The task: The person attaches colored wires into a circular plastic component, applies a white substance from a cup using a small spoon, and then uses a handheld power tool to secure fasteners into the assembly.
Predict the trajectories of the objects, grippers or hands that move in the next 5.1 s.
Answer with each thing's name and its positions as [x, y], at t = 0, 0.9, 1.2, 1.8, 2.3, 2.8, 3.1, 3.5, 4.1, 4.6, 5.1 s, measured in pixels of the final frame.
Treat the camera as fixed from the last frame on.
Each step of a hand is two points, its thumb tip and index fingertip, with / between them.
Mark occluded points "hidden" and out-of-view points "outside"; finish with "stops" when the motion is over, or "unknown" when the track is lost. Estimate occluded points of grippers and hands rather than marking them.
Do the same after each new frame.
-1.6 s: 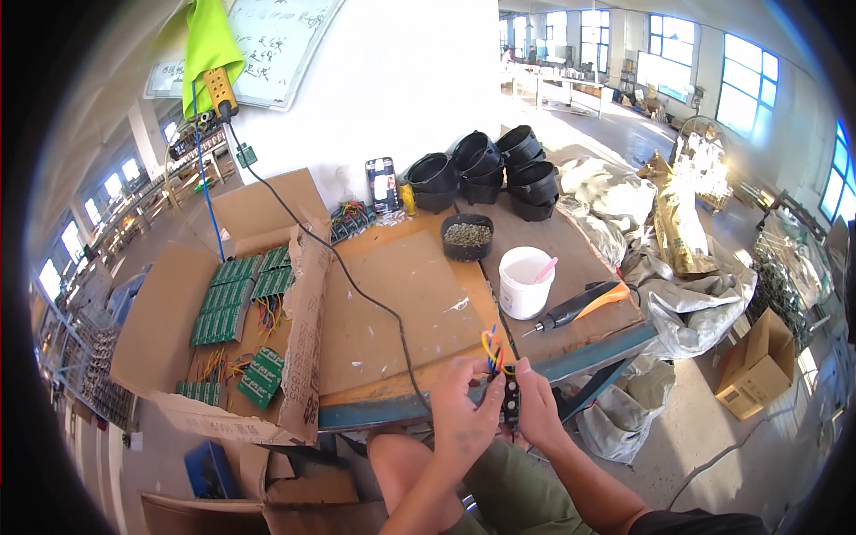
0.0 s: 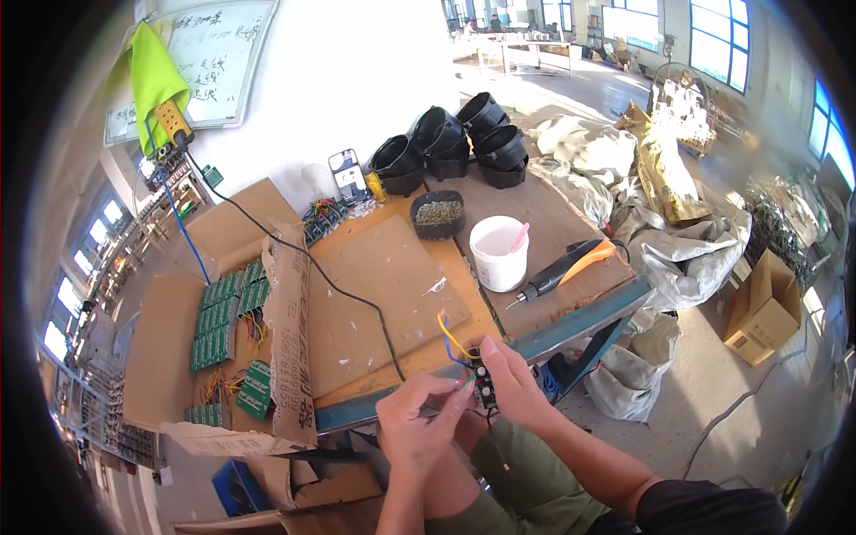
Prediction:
green circuit board with colored wires: [483, 385] [499, 379] [472, 390] [475, 393] [514, 358] [463, 367] [443, 313] [465, 288] [496, 285] [469, 291] [471, 290]
small pink spoon: [519, 237] [519, 237] [519, 237] [519, 237] [519, 237] [519, 237] [514, 235] [503, 241] [515, 243] [530, 231] [506, 264]
left hand: [462, 386]/[454, 390] [513, 448]/[506, 441] [493, 401]/[455, 368] [487, 410]/[461, 382] [511, 454]/[495, 407] [486, 373]/[468, 340] [473, 322]/[452, 295] [497, 288]/[480, 277] [517, 289]/[494, 269] [510, 296]/[480, 275] [507, 316]/[473, 270]
right hand: [485, 343]/[465, 357] [513, 332]/[477, 349] [491, 354]/[470, 361] [487, 368]/[468, 369] [522, 352]/[511, 338] [531, 233]/[545, 221] [519, 226]/[528, 222] [507, 239]/[509, 233] [517, 228]/[522, 233] [563, 220]/[559, 222] [549, 253]/[539, 249]

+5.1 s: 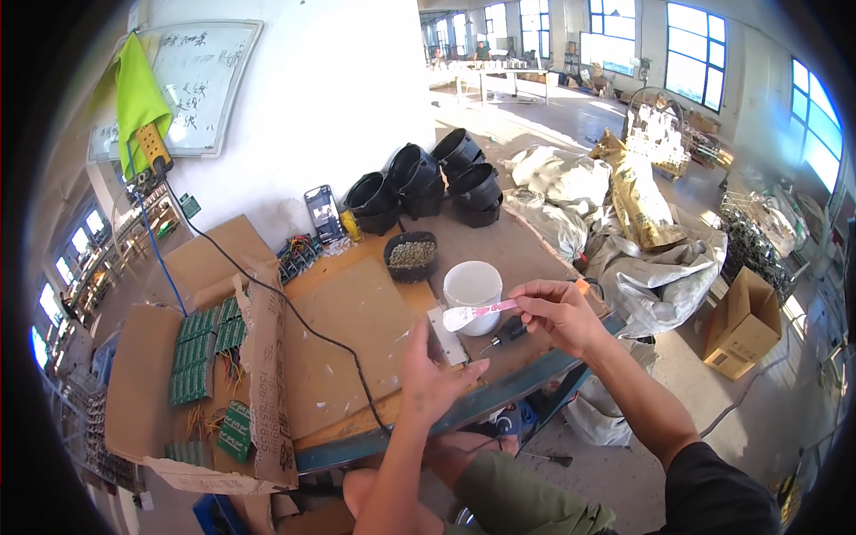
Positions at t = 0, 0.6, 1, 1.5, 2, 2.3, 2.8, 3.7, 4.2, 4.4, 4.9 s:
small pink spoon: [480, 310] [478, 301] [479, 291] [478, 298] [486, 294] [482, 311] [487, 312] [481, 343] [500, 310] [483, 321] [491, 346]
left hand: [481, 361]/[447, 317] [482, 370]/[449, 323] [481, 372]/[451, 324] [488, 375]/[459, 322] [492, 381]/[461, 318] [492, 375]/[458, 317] stops
right hand: [523, 299]/[512, 295] [518, 289]/[509, 286] [519, 279]/[510, 276] [520, 288]/[510, 287] [526, 285]/[517, 284] [527, 302]/[518, 299] [534, 298]/[525, 298] [527, 333]/[519, 330] [550, 297]/[541, 295] [533, 307]/[525, 305] [542, 326]/[529, 326]

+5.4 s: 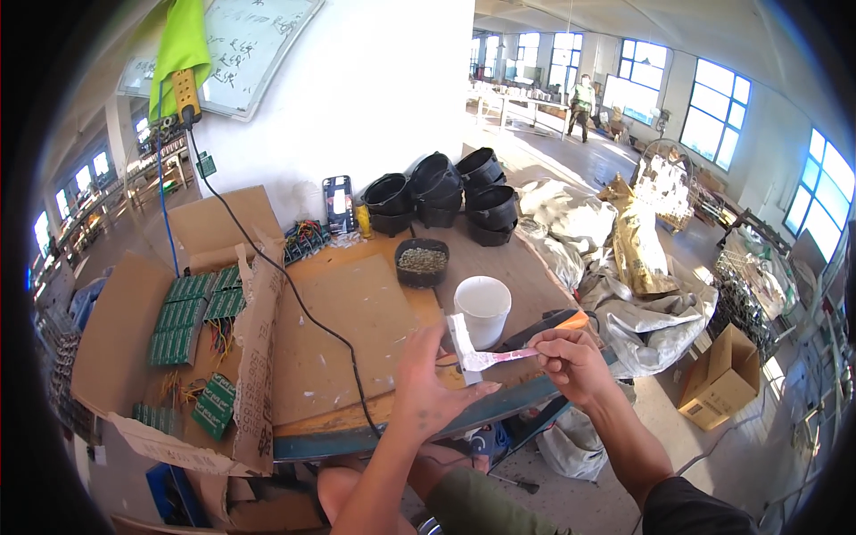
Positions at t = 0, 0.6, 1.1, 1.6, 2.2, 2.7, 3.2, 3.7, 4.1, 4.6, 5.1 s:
green circuit board with colored wires: [463, 348] [461, 350] [442, 344] [467, 343] [447, 338] [445, 337] [451, 340] [446, 337] [460, 345] [473, 364] [474, 381]
small pink spoon: [502, 356] [514, 349] [506, 285] [482, 296] [510, 293] [488, 353] [500, 338] [497, 359] [509, 339] [496, 323] [519, 327]
left hand: [493, 385]/[456, 329] [501, 394]/[463, 327] [486, 376]/[448, 326] [507, 367]/[477, 326] [489, 362]/[451, 325] [488, 368]/[443, 324] [494, 372]/[442, 318] [485, 368]/[435, 320] [497, 379]/[458, 324] [506, 407]/[483, 333] [489, 436]/[494, 364]
right hand: [543, 344]/[531, 344] [553, 338]/[544, 336] [531, 278]/[527, 276] [497, 283]/[492, 284] [547, 294]/[538, 290] [529, 345]/[522, 338] [546, 328]/[539, 324] [543, 349]/[535, 344] [552, 327]/[545, 323] [538, 314]/[530, 311] [555, 314]/[546, 314]

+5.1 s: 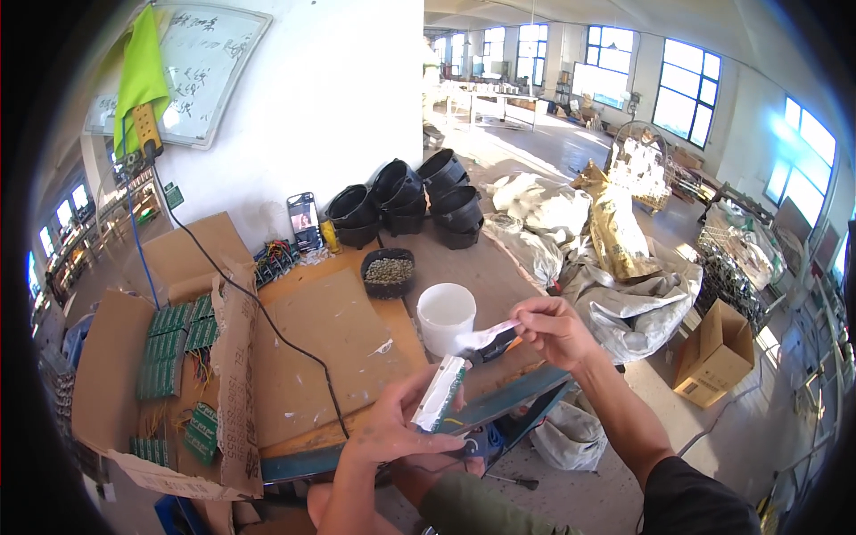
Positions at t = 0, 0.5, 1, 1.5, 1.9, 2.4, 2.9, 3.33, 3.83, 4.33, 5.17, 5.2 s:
green circuit board with colored wires: [441, 393] [437, 397] [415, 379] [347, 371] [320, 385] [314, 376] [360, 376] [312, 379] hidden hidden hidden hidden
small pink spoon: [488, 333] [498, 312] [468, 303] stops
white woven sack with green print: [570, 435] [570, 435] [570, 435] [583, 424] hidden hidden hidden hidden [567, 417] [581, 423] [579, 437] [579, 437]
left hand: [461, 447]/[462, 374] [454, 453]/[457, 373] [399, 382]/[412, 341] [344, 396]/[337, 341] [338, 407]/[313, 353] [330, 395]/[310, 344] [377, 392]/[352, 342] [327, 401]/[308, 361] [400, 379]/[388, 339] [372, 379]/[353, 332] [344, 407]/[312, 379] [344, 407]/[310, 380]
right hand: [524, 317]/[514, 317] [530, 300]/[521, 298] [532, 278]/[535, 274] [579, 419]/[582, 420] [585, 414]/[586, 415] [580, 420]/[580, 420] [577, 424]/[577, 423] [567, 434]/[566, 433] [578, 468]/[576, 466] [561, 468]/[573, 452] [545, 440]/[545, 452] [543, 439]/[543, 452]

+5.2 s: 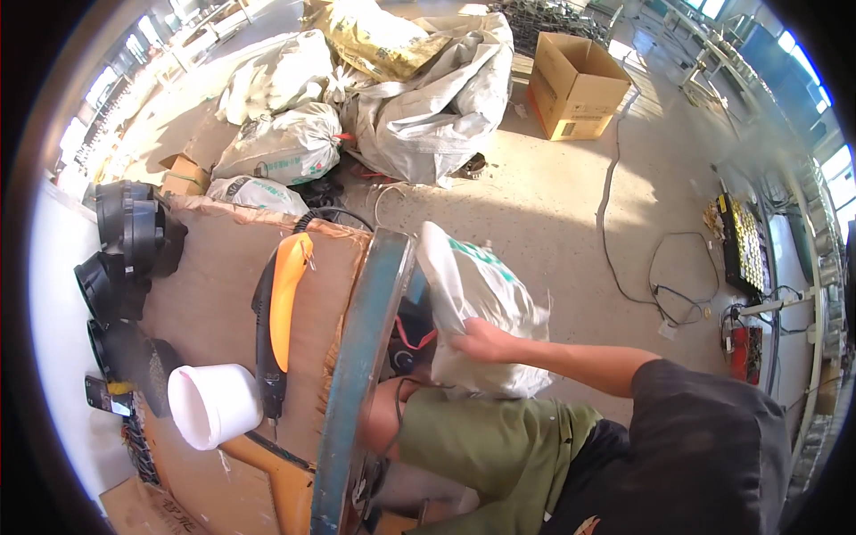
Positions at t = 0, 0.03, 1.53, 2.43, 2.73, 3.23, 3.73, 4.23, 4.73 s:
green circuit board with colored wires: hidden hidden outside outside outside [237, 524] outside outside outside
white woven sack with green print: [484, 314] [484, 313] [411, 408] [419, 379] [428, 383] outside stops
round black housing: hidden hidden hidden hidden hidden [549, 278] [345, 448] outside outside
left hand: outside outside outside [278, 534]/outside outside [265, 523]/[217, 509] outside outside outside
right hand: [450, 344]/[465, 345] [447, 345]/[463, 345] [479, 294]/[478, 278] [487, 321]/[487, 306] [495, 328]/[495, 313] [533, 263]/[534, 249] [346, 440]/[325, 413] outside outside

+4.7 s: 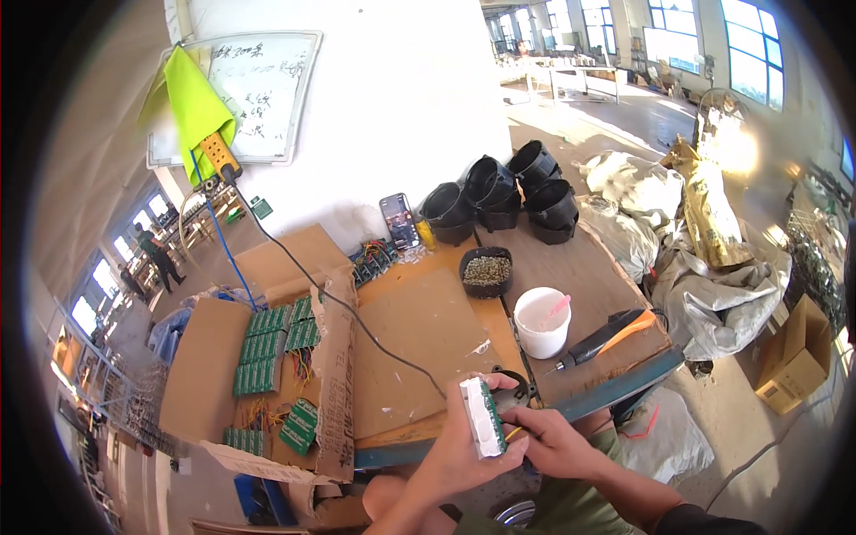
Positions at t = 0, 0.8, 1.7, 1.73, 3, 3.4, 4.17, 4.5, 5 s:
green circuit board with colored wires: [483, 416] [570, 385] [524, 389] [520, 390] [504, 399] [508, 399] [514, 393] stops
black and orange electric screwdriver: [609, 336] [609, 336] [609, 336] [609, 336] [609, 336] [609, 336] [603, 316] [624, 310] [694, 326]
left hand: [531, 445]/[496, 380] [524, 440]/[467, 372] [512, 424]/[467, 371] [512, 424]/[469, 372] [508, 429]/[470, 381] [517, 429]/[470, 387] [488, 269]/[489, 265] [491, 257]/[490, 255] [471, 262]/[471, 259]
right hand: [513, 441]/[498, 425] [594, 356]/[587, 368] [558, 369]/[545, 366] [553, 372]/[540, 368] [526, 387]/[516, 381] [525, 389]/[514, 383] [590, 313]/[622, 322] [619, 298]/[622, 307] [697, 303]/[686, 278]

